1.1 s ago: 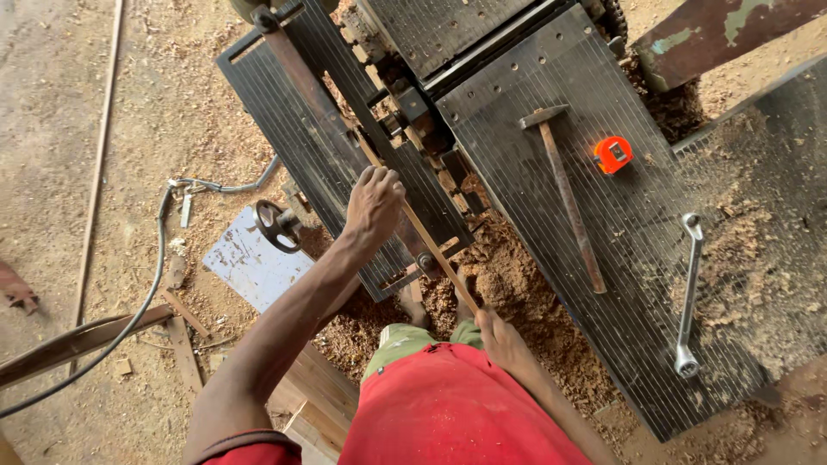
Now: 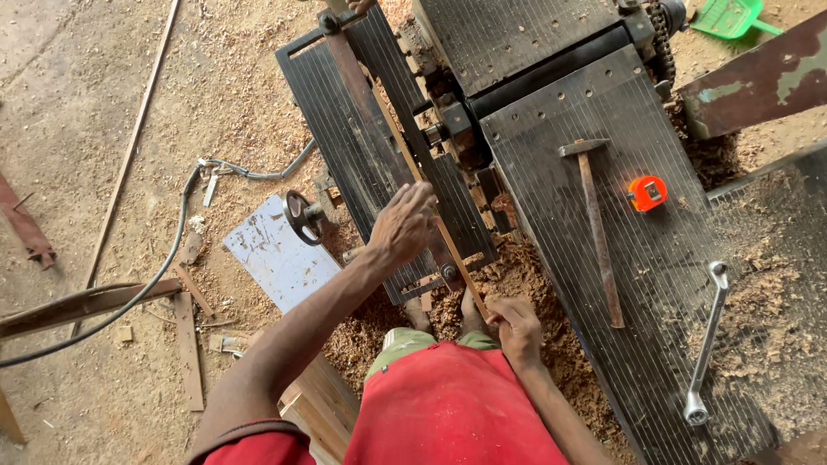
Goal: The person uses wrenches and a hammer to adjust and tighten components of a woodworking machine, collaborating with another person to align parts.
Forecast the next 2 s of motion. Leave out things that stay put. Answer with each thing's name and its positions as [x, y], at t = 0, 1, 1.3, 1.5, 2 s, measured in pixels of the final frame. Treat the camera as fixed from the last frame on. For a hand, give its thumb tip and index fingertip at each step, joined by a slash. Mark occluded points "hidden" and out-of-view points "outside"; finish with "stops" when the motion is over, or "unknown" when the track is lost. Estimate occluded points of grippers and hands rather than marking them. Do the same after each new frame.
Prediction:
thin light wooden strip: [430, 204] [381, 79] [369, 54] [365, 33] outside
left hand: [436, 215]/[432, 195] [424, 166]/[399, 136] [427, 167]/[396, 118] [425, 167]/[387, 98] [381, 81]/[373, 41]
right hand: [497, 309]/[488, 305] [426, 156]/[434, 155] [419, 149]/[432, 142] [433, 154]/[447, 138] [569, 202]/[622, 149]

